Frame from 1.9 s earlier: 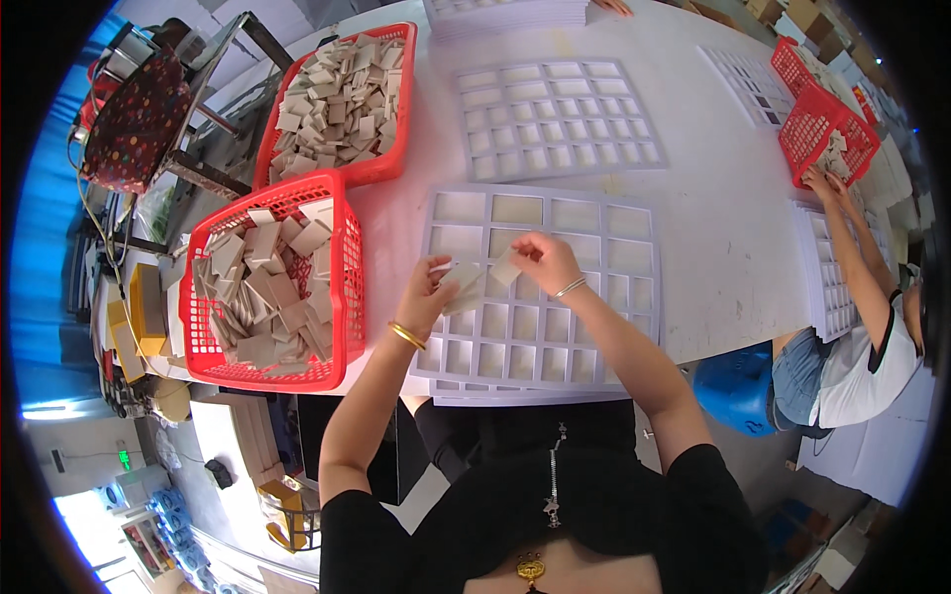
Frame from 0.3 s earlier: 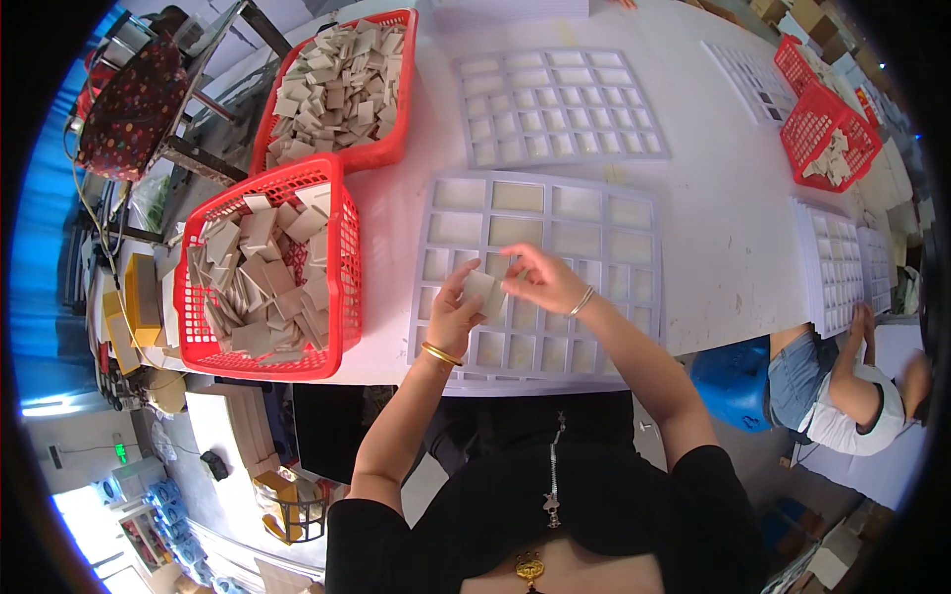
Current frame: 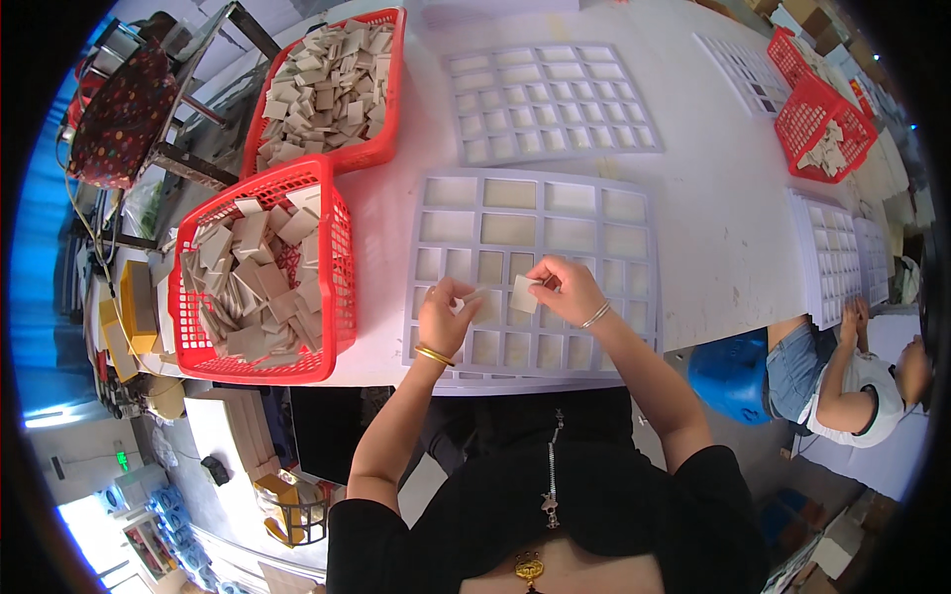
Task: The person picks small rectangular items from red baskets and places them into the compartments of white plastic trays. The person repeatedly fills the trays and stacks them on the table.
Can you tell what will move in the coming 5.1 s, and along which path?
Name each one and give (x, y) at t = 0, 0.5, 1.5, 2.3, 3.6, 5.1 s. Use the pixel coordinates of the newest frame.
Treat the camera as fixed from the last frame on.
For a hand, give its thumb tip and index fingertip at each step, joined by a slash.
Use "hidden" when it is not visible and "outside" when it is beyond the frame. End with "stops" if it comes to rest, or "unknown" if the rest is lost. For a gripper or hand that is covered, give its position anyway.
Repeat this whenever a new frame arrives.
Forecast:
white compartment tray: (532, 272) (532, 272) (537, 271) (720, 269) hidden hidden
large beige card: hidden hidden hidden hidden (483, 311) (509, 210)
large beige card: hidden hidden hidden hidden (478, 336) (520, 247)
left hand: (476, 300)/(469, 291) (482, 297)/(483, 291) (404, 290)/(400, 273) (579, 298)/(583, 258) (465, 329)/(454, 292) (500, 273)/(513, 264)
right hand: (532, 289)/(533, 278) (526, 304)/(525, 295) (635, 307)/(656, 286) (768, 254)/(796, 246) (492, 327)/(491, 281) (527, 202)/(525, 196)

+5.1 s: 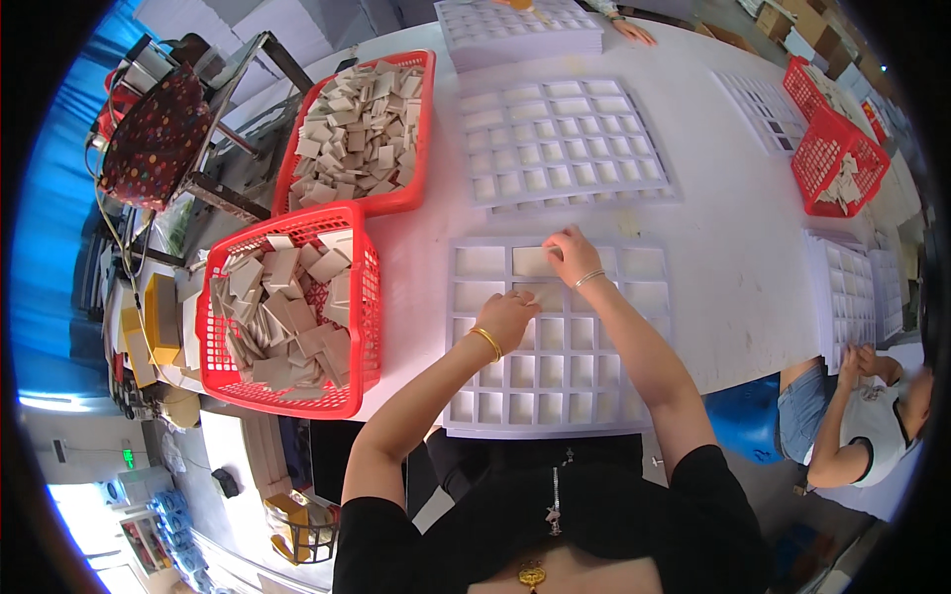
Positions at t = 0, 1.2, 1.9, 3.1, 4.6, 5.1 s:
small beige card: hidden hidden hidden (499, 344) (523, 328) (522, 330)
small beige card: hidden hidden hidden (487, 350) (515, 346) (486, 344)
small beige card: hidden hidden hidden (480, 349) (504, 354) (477, 352)
left hand: (521, 323)/(533, 313) (326, 217)/(316, 190) (305, 167)/(287, 160) (487, 347)/(487, 332) (506, 349)/(502, 336) (473, 348)/(466, 339)
right hand: (549, 253)/(547, 248) (543, 289)/(535, 279) (536, 284)/(531, 278) (566, 329)/(562, 315) (534, 325)/(531, 317) (524, 322)/(521, 321)

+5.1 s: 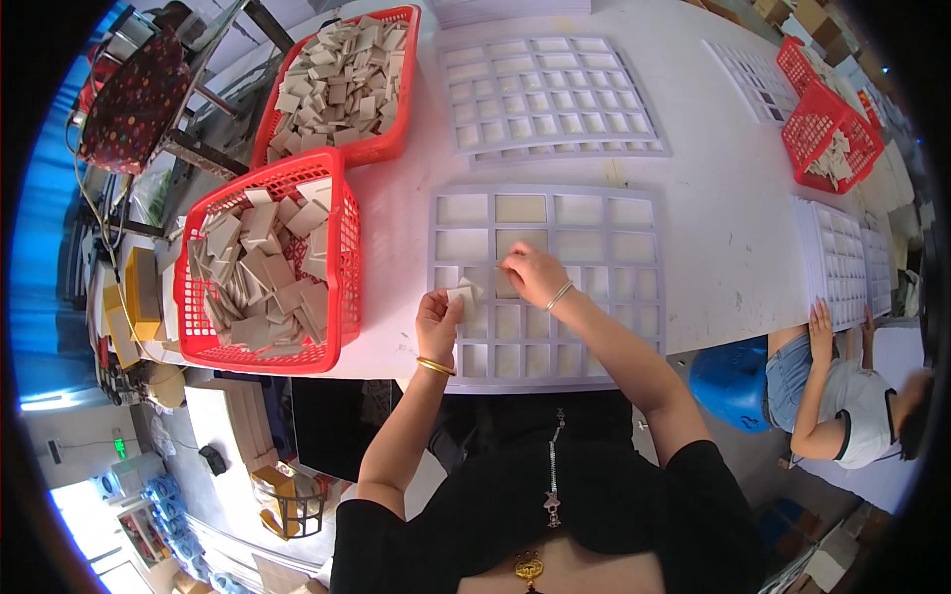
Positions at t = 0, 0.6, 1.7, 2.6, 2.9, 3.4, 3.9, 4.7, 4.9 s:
white compartment tray: (545, 284) (545, 284) (545, 284) (648, 257) (730, 280) (848, 296) (848, 296) hidden hidden
small beige card: (470, 293) (515, 309) (537, 321) (537, 321) hidden hidden hidden hidden hidden
small beige card: (461, 301) (503, 317) (506, 321) (506, 321) hidden hidden hidden hidden hidden
left hand: (456, 297)/(449, 289) (499, 310)/(493, 305) (474, 302)/(468, 280) (549, 308)/(522, 266) (606, 316)/(605, 263) (303, 264)/(293, 257) (303, 285)/(287, 268) (477, 272)/(496, 265) (488, 270)/(497, 257)
right hand: (509, 270)/(506, 270) (523, 295)/(520, 285) (559, 328)/(553, 305) (756, 287)/(756, 283) (797, 274)/(822, 275) (704, 244)/(720, 223) (676, 254)/(686, 231) (554, 265)/(560, 244) (564, 257)/(569, 236)

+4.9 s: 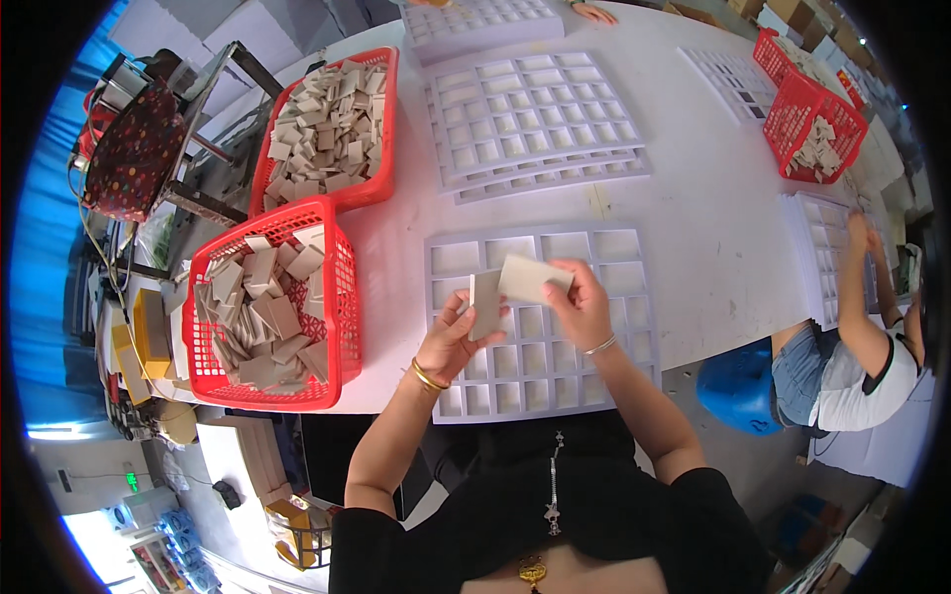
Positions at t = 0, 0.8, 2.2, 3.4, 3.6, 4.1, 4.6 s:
large beige card: (533, 281) (550, 233) (515, 260) stops
large beige card: (484, 304) (522, 289) (514, 290) stops
small beige card: hidden hidden hidden hidden (448, 216) (498, 291) (532, 322)
small beige card: hidden hidden hidden hidden (448, 205) (489, 273) (489, 339)
small beige card: hidden hidden hidden hidden (431, 210) (473, 284) (473, 333)
small beige card: hidden hidden hidden hidden (420, 195) (463, 268) (467, 324)
left hand: (474, 306)/(483, 291) (510, 310)/(520, 287) (348, 158)/(351, 152) (329, 140)/(329, 137) (433, 195)/(434, 189) (471, 267)/(475, 263) (474, 328)/(478, 324)
right hand: (548, 287)/(551, 265) (568, 240)/(573, 221) (529, 279)/(513, 261) (530, 272)/(512, 256) (481, 255)/(486, 227) (513, 292)/(514, 284) (540, 317)/(537, 307)

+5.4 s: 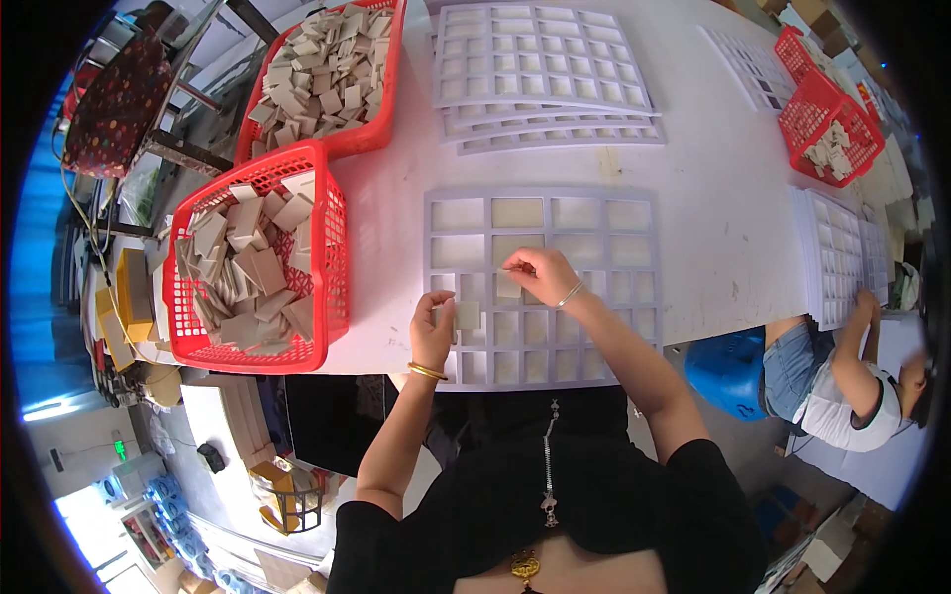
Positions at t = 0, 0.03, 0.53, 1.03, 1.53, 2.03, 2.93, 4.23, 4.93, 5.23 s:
white compartment tray: (542, 287) (542, 287) (542, 287) (542, 287) (542, 287) (542, 287) (542, 287) (733, 273) stops
stack of white compartment trays: (544, 71) (544, 71) (544, 71) (544, 71) (544, 71) (544, 71) (544, 71) (544, 71) (534, 82) (534, 173)
small beige card: (467, 315) (466, 315) (483, 322) (527, 336) (531, 336) (535, 331) (536, 328) hidden hidden hidden
small beige card: (464, 307) (464, 308) (464, 326) (506, 351) (501, 334) (504, 327) hidden hidden hidden hidden
left hand: (451, 302)/(451, 294) (448, 303)/(449, 297) (479, 326)/(470, 312) (520, 352)/(514, 329) (488, 330)/(488, 325) (503, 316)/(505, 312) (506, 313)/(526, 297) (489, 215)/(478, 195) (441, 198)/(425, 179) (430, 328)/(412, 307)
right hand: (511, 273)/(510, 266) (509, 274)/(508, 268) (503, 306)/(508, 287) (540, 345)/(541, 331) (548, 337)/(547, 328) (541, 324)/(539, 318) (610, 290)/(615, 290) (732, 246)/(751, 231) (642, 159)/(660, 160) (661, 271)/(679, 265)

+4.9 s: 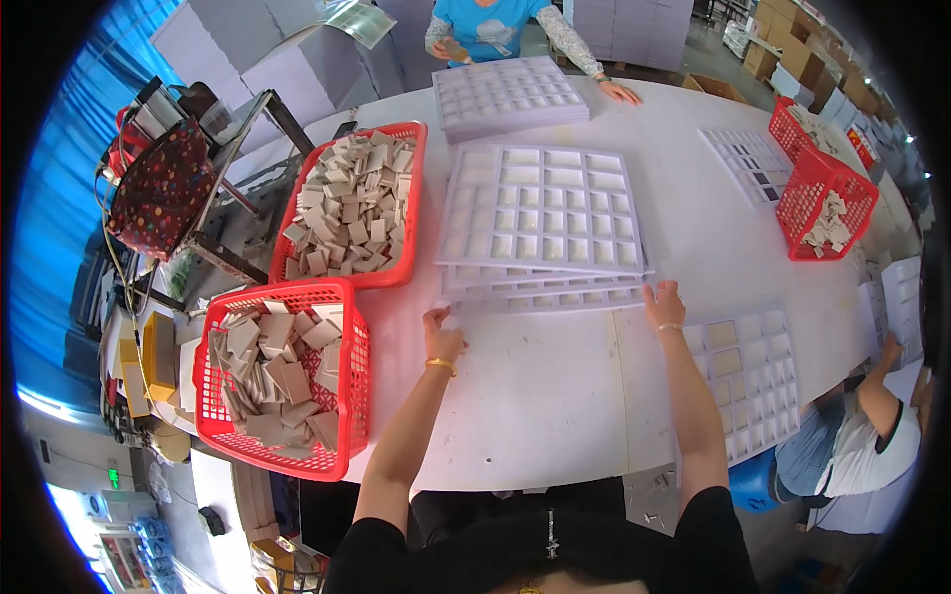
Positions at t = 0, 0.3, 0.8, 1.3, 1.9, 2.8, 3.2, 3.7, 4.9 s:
stack of white compartment trays: (542, 223) (538, 320) (524, 399) stops
small beige card: hidden hidden (458, 498) (519, 411) (505, 354) hidden hidden (518, 404) (518, 404)
large beige card: hidden hidden hidden hidden hidden (443, 384) (517, 387) (584, 333) (506, 334)
large beige card: hidden hidden hidden hidden hidden (434, 397) (501, 392) (520, 369) (505, 368)
left hand: (457, 333)/(443, 314) (441, 449)/(426, 430) (453, 500)/(441, 477) (414, 407)/(407, 393) (353, 358)/(338, 346) (435, 393)/(424, 361) (500, 374)/(512, 369) (515, 388)/(518, 366) (491, 390)/(497, 380)
right hand: (643, 288)/(661, 285) (656, 397)/(674, 388) (646, 448)/(658, 428) (517, 422)/(519, 408) (501, 350)/(498, 342) (485, 412)/(484, 387) (530, 382)/(533, 368) (605, 333)/(611, 327) (519, 343)/(512, 333)

